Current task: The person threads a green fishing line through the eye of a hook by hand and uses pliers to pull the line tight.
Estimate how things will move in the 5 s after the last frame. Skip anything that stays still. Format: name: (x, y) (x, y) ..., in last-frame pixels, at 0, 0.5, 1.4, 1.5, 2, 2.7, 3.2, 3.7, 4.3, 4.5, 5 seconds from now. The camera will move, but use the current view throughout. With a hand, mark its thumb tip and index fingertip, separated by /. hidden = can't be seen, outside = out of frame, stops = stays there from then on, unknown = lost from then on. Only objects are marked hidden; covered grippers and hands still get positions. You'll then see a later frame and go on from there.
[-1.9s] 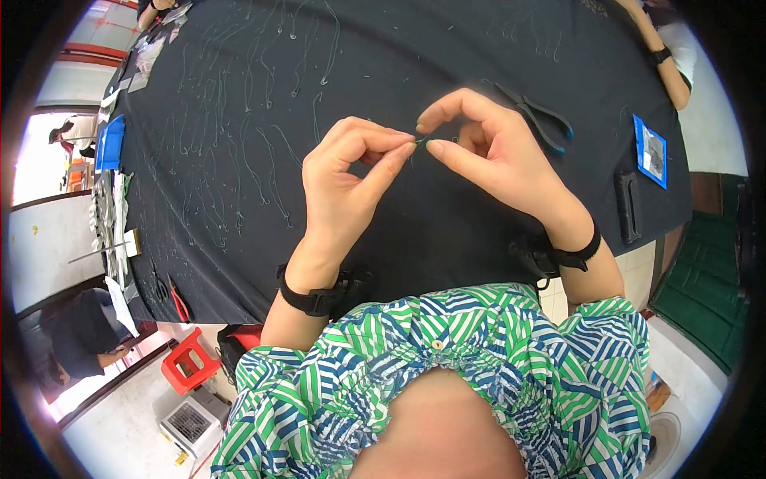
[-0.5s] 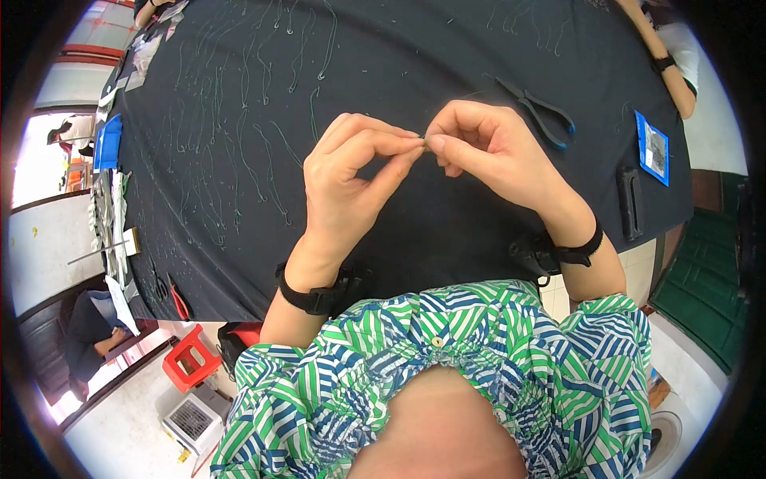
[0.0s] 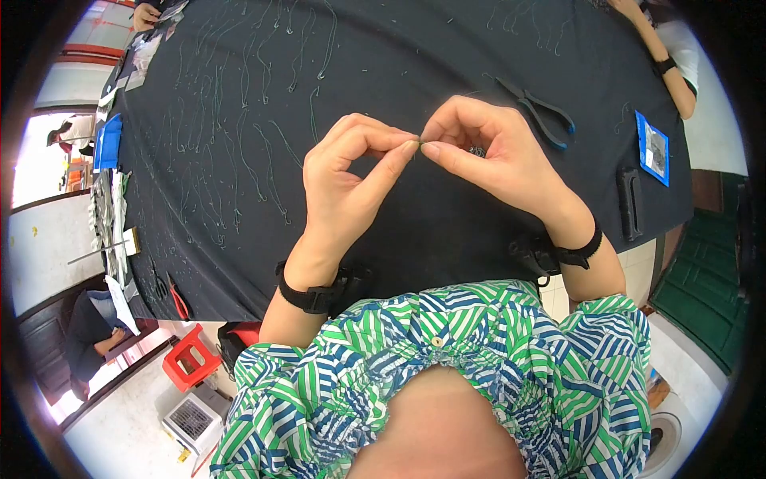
green fishing line with hook: (420, 141) (417, 145) (460, 99) (472, 89) (516, 109) (492, 123) (421, 144) (417, 151) (416, 161) (412, 166) (401, 176)
left hand: (410, 148)/(406, 145) (407, 148)/(400, 154) (407, 133)/(406, 136) (411, 132)/(409, 133) (448, 147)/(446, 146) (458, 151)/(457, 159) (398, 141)/(396, 146) (406, 156)/(402, 155) (410, 165)/(399, 155) (411, 173)/(401, 158) (380, 189)/(373, 166)
right hand: (431, 153)/(433, 147) (435, 151)/(434, 146) (520, 75)/(519, 68) (536, 60)/(535, 53) (587, 74)/(590, 56) (544, 83)/(543, 62) (554, 66)/(532, 30) (437, 154)/(437, 146) (439, 165)/(445, 158) (436, 171)/(443, 164) (436, 174)/(443, 168)

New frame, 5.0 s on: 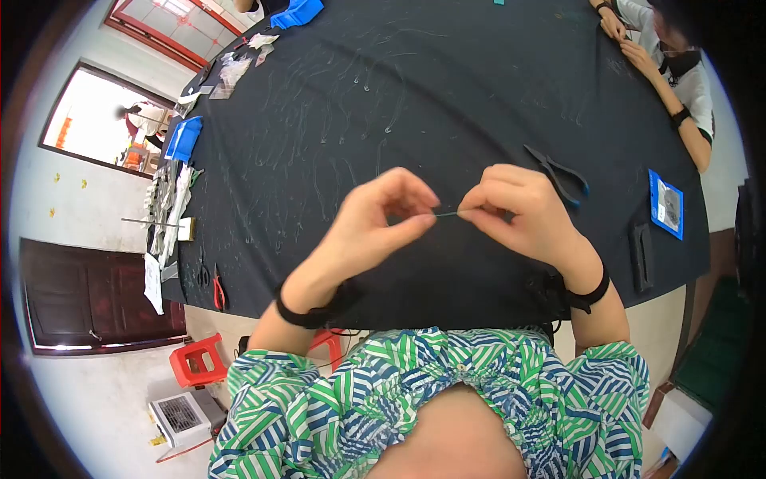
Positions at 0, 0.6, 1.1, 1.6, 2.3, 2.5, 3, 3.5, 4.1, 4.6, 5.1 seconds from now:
green fishing line with hook: (446, 214) (388, 218) (243, 212) (228, 108) hidden hidden hidden hidden hidden hidden hidden
green fishing line: hidden hidden hidden hidden hidden hidden hidden hidden (571, 121) (546, 127) (473, 190)
left hand: (429, 222)/(427, 204) (302, 235)/(299, 227) (222, 202)/(228, 196) (226, 95)/(224, 96) (249, 119)/(251, 119) (256, 106)/(258, 103) (454, 307)/(468, 296) (484, 265)/(489, 273) (479, 263)/(489, 273) (475, 240)/(489, 250) (460, 193)/(473, 196)
right hand: (473, 216)/(478, 211) (474, 210)/(479, 210) (501, 231)/(505, 226) (523, 213)/(524, 210) (522, 205)/(524, 203) (561, 172)/(562, 169) (594, 129)/(590, 116) (582, 126)/(580, 117) (575, 114)/(578, 112) (550, 111)/(550, 112) (479, 185)/(482, 181)

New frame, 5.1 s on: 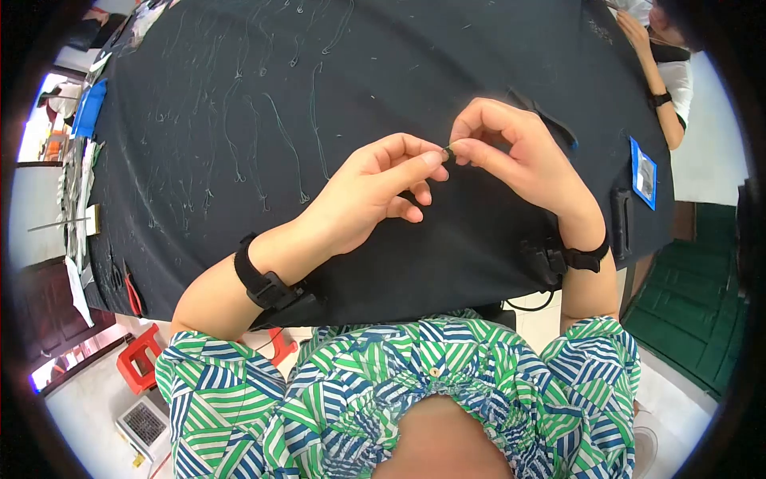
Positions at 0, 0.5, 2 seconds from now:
green fishing line: (448, 151) (437, 151) (427, 230)
left hand: (433, 155)/(443, 157) (424, 152)/(425, 162) (420, 154)/(421, 159)
right hand: (459, 146)/(459, 140) (462, 158)/(463, 146) (452, 164)/(447, 157)

